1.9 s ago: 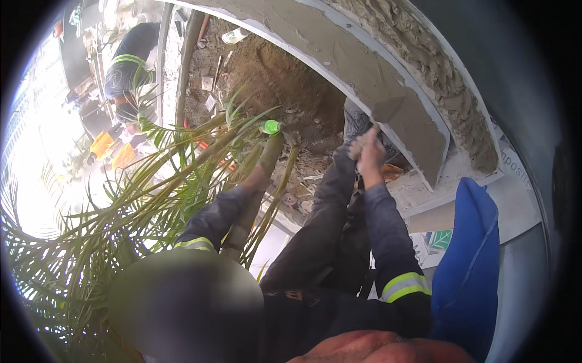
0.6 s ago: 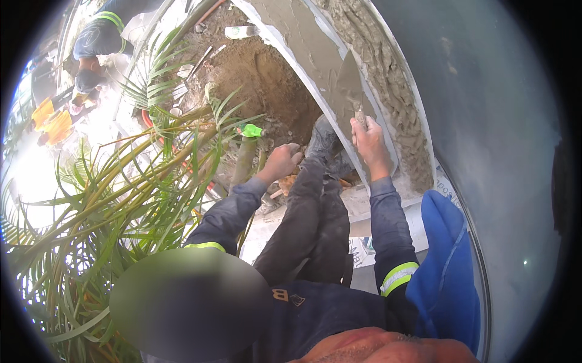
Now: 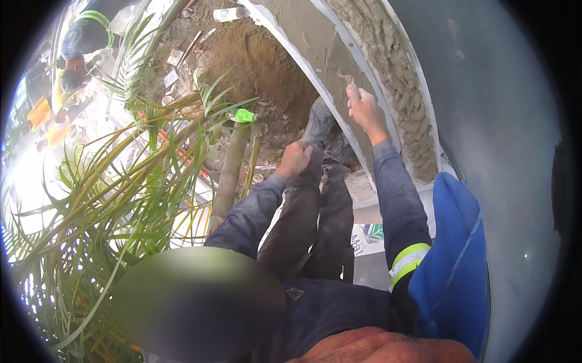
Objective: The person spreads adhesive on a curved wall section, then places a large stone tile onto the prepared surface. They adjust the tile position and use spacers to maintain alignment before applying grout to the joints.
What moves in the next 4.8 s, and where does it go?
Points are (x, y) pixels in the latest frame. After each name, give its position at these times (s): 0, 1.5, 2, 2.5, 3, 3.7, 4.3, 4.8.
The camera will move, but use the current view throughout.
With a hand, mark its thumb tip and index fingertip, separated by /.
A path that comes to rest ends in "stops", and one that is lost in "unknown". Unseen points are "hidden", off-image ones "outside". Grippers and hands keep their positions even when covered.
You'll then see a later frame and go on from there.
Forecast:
left hand: (312, 148)/(310, 143) (261, 207)/(255, 202) (245, 176)/(239, 177) (282, 174)/(275, 172) (315, 140)/(310, 133) (321, 104)/(311, 89) (373, 205)/(372, 191) (366, 190)/(360, 182)
right hand: (347, 90)/(350, 102) (344, 175)/(345, 168) (336, 170)/(338, 163) (365, 180)/(366, 176) (365, 217)/(366, 213) (333, 289)/(335, 288) (326, 280)/(328, 278) (367, 256)/(372, 253)

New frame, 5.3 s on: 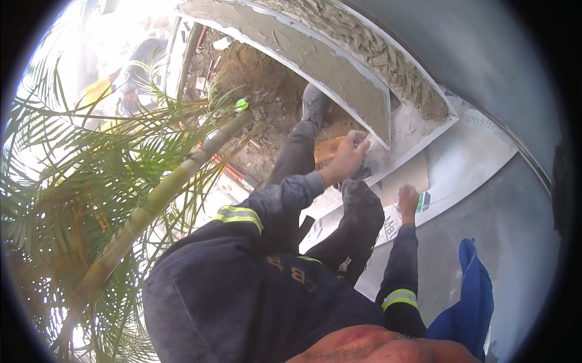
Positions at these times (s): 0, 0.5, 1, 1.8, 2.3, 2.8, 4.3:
left hand: (367, 144)/(364, 137) (398, 107)/(398, 90) (411, 135)/(411, 118) (420, 141)/(426, 130) (374, 116)/(381, 103) (382, 99)/(377, 88) (390, 70)/(386, 66)
right hand: (402, 188)/(402, 187) (413, 129)/(416, 126) (392, 50)/(394, 46) (483, 89)/(486, 87) (458, 87)/(458, 90) (457, 88)/(460, 96) (459, 88)/(461, 94)

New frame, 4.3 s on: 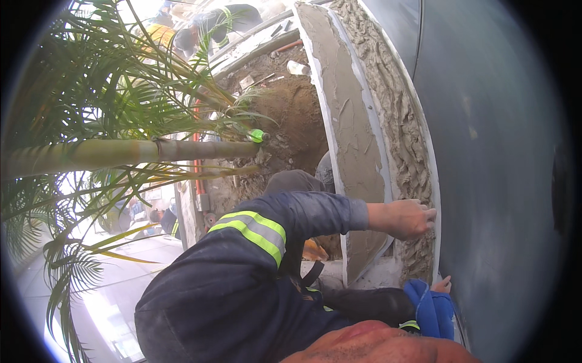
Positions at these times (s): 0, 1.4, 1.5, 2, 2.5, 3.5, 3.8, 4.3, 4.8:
long gray stone tile: (350, 123) (350, 123) (350, 123) (350, 123) (350, 123) (350, 123) (350, 123) (346, 150) (347, 141)
left hand: (419, 233)/(420, 226) (415, 231)/(418, 226) (414, 232)/(418, 226) (421, 217)/(424, 207) (423, 222)/(429, 209) (384, 87)/(385, 76) (323, 78)/(330, 82) (329, 131)/(333, 136) (339, 133)/(342, 138)
right hand: (451, 274)/(447, 279) (450, 274)/(448, 279) (450, 274)/(447, 278) (451, 274)/(448, 278) (451, 273)/(448, 278) (450, 276)/(447, 279) (454, 279)/(459, 280) (348, 294)/(363, 290) (339, 286)/(356, 284)

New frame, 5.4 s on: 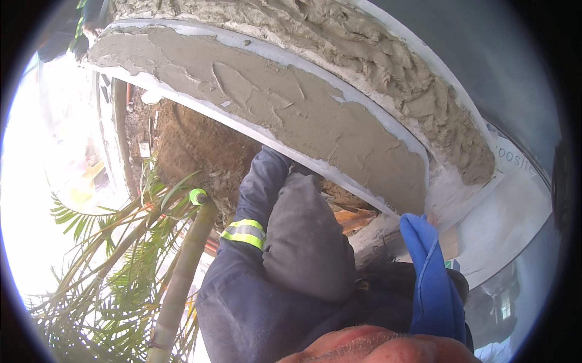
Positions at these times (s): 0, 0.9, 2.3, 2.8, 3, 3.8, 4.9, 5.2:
long gray stone tile: (268, 95) (289, 98) (350, 82) (332, 69) (324, 65) (376, 67) (413, 87) (413, 88)
left hand: (263, 101)/(273, 100) (292, 73)/(303, 75) (277, 73)/(298, 70) (265, 79)/(280, 85) (264, 76)/(272, 86) (298, 62)/(298, 75) (308, 70)/(307, 76) (308, 72)/(307, 78)
right hand: (412, 231)/(426, 213) (440, 251)/(449, 230) (488, 207)/(495, 215) (486, 178)/(487, 175) (487, 172)/(488, 172) (495, 160)/(499, 159) (497, 162)/(509, 165) (497, 162)/(508, 166)

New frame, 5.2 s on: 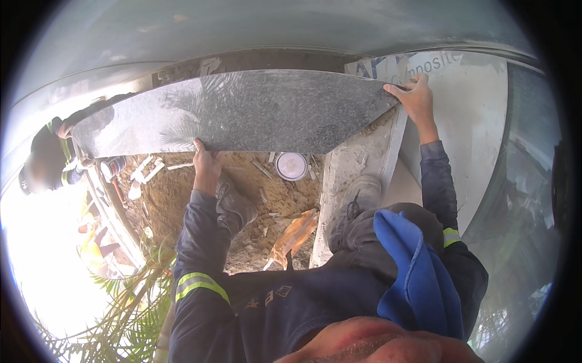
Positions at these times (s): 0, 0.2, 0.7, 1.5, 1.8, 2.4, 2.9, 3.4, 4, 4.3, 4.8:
long gray stone tile: (227, 112) (228, 112) (229, 114) (227, 109) (235, 111) (238, 114) (241, 109) (213, 102) (205, 98) (205, 98) (168, 98)
left hand: (194, 140)/(205, 140) (195, 140)/(206, 139) (193, 142)/(204, 143) (185, 145)/(195, 150) (188, 150)/(202, 150) (191, 143)/(207, 129) (194, 143)/(211, 124) (205, 138)/(209, 143) (132, 86)/(127, 73) (136, 160)/(137, 159) (106, 99)/(104, 97)
right hand: (387, 86)/(414, 78) (386, 87)/(412, 81) (392, 87)/(416, 83) (346, 135)/(372, 114) (390, 114)/(414, 101) (399, 121)/(398, 113) (385, 122)/(407, 113) (397, 133)/(414, 117) (281, 26)/outside (240, 16)/outside (177, 72)/(190, 70)

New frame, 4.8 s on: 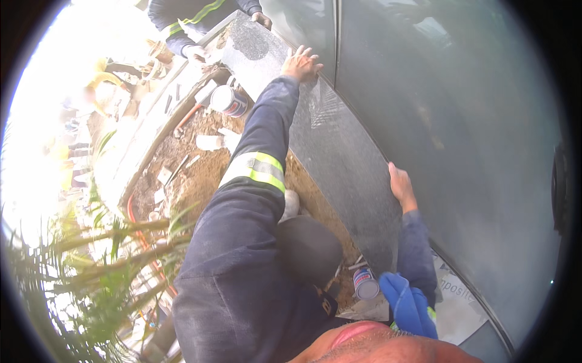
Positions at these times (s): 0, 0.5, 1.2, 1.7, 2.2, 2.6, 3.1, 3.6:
long gray stone tile: (326, 127) (309, 125) (307, 127) (320, 119) (334, 117) (335, 113) (336, 111) (341, 115)
left hand: (320, 67)/(315, 59) (307, 61)/(302, 67) (307, 61)/(304, 67) (312, 55)/(313, 51) (284, 112)/(263, 109) (250, 108)/(236, 103) (184, 91)/(179, 91) (184, 102)/(185, 94)
right hand: (394, 165)/(391, 166) (395, 174)/(391, 175) (395, 172)/(391, 172) (399, 174)/(395, 176) (399, 171)/(400, 179) stops

